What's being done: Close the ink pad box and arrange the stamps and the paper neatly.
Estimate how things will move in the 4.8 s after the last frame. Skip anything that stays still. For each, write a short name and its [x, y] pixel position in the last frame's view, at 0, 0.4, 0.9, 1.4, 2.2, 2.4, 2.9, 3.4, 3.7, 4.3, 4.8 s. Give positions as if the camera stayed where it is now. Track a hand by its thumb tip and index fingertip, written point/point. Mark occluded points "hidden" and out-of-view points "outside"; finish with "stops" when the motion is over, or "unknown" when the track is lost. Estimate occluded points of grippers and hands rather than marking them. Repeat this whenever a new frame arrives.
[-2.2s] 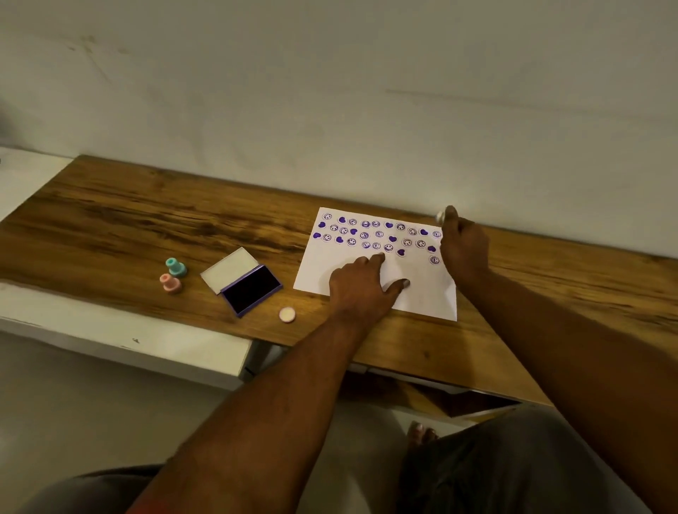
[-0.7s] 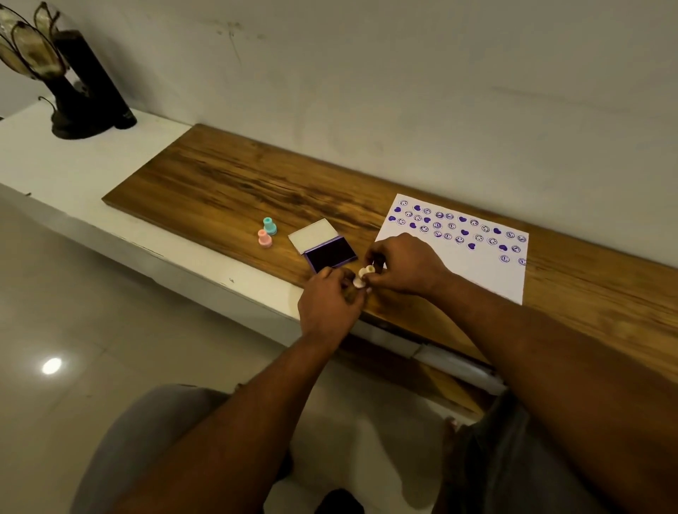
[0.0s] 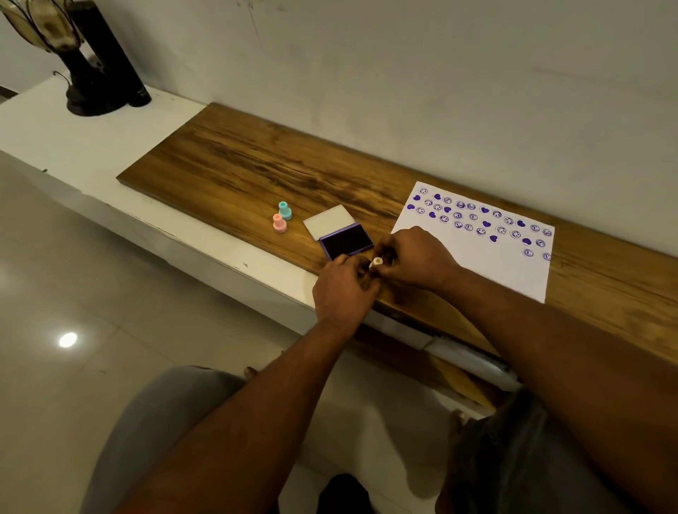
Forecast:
purple ink pad box with white lid: [338, 233] [338, 233] [338, 233] [326, 233] [341, 243] [341, 243] [341, 242] [341, 240] [338, 236] [372, 184] [374, 181]
left hand: [381, 273]/[364, 257] [379, 274]/[364, 255] [350, 289]/[326, 260] [340, 271]/[325, 258] [335, 259]/[320, 250] [331, 258]/[319, 251] [330, 261]/[316, 248] [333, 262]/[320, 249] [341, 264]/[323, 251] [351, 247]/[329, 227] [355, 245]/[330, 225]
right hand: [372, 264]/[378, 253] [368, 264]/[374, 250] [315, 216]/[351, 188] [295, 228]/[323, 205] [325, 245]/[358, 238] [327, 247]/[361, 235] [324, 254]/[360, 235] [327, 258]/[358, 229] [327, 255]/[352, 226] [357, 206]/[377, 165] [362, 202]/[381, 163]

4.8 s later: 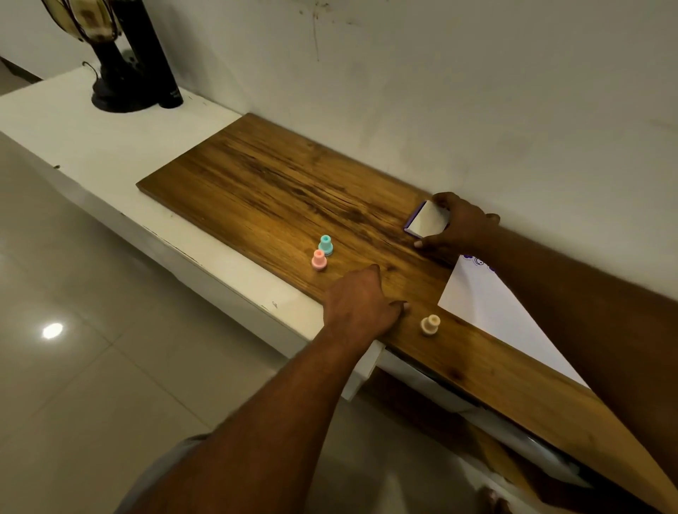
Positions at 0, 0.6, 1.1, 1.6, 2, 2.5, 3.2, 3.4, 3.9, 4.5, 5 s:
white stamp: [430, 324] [430, 324] [430, 324] [430, 324] [430, 324] [390, 271] [420, 194] stops
teal stamp: [325, 245] [325, 245] [325, 245] [325, 245] [325, 245] [325, 245] [325, 245] [325, 245] [325, 245] [401, 210] [415, 205]
pink stamp: [319, 260] [319, 260] [319, 260] [319, 260] [319, 260] [319, 260] [319, 260] [319, 260] [319, 260] [356, 244] [404, 221]
left hand: [409, 298]/[377, 268] [410, 300]/[377, 268] [410, 300]/[378, 267] [405, 295]/[373, 267] [380, 268]/[352, 251] [372, 255]/[347, 242] [380, 256]/[359, 244] [364, 242]/[349, 233] [331, 258]/[298, 242] [359, 245]/[349, 239] [403, 221]/[393, 214]
right hand: [414, 245]/[436, 201] [412, 243]/[428, 211] [421, 243]/[444, 203] [446, 244]/[458, 217] [417, 327]/[414, 295] [383, 278]/[382, 269] [403, 203]/[417, 187] [405, 178]/[418, 170] [333, 248]/[318, 230] [398, 215]/[407, 209] [412, 207]/[425, 202]

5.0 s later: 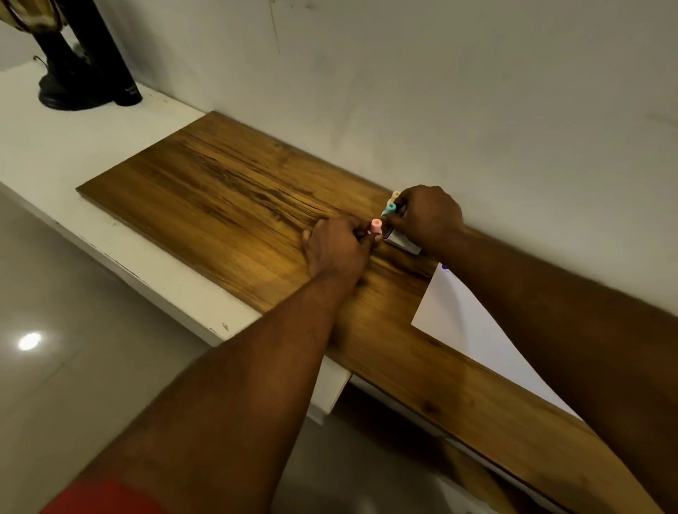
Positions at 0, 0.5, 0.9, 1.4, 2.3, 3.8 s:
white paper with purple stamp marks: [477, 334] [477, 334] [477, 334] [477, 334] outside outside
left hand: [373, 228]/[363, 221] [373, 225]/[363, 212] [377, 224]/[364, 211] [375, 225]/[361, 208] [457, 388]/[443, 321] [455, 389]/[434, 330]
right hand: [384, 212]/[399, 206] [384, 210]/[398, 206] [381, 213]/[396, 209] [386, 195]/[398, 195] [609, 372]/[639, 341] [603, 359]/[624, 328]

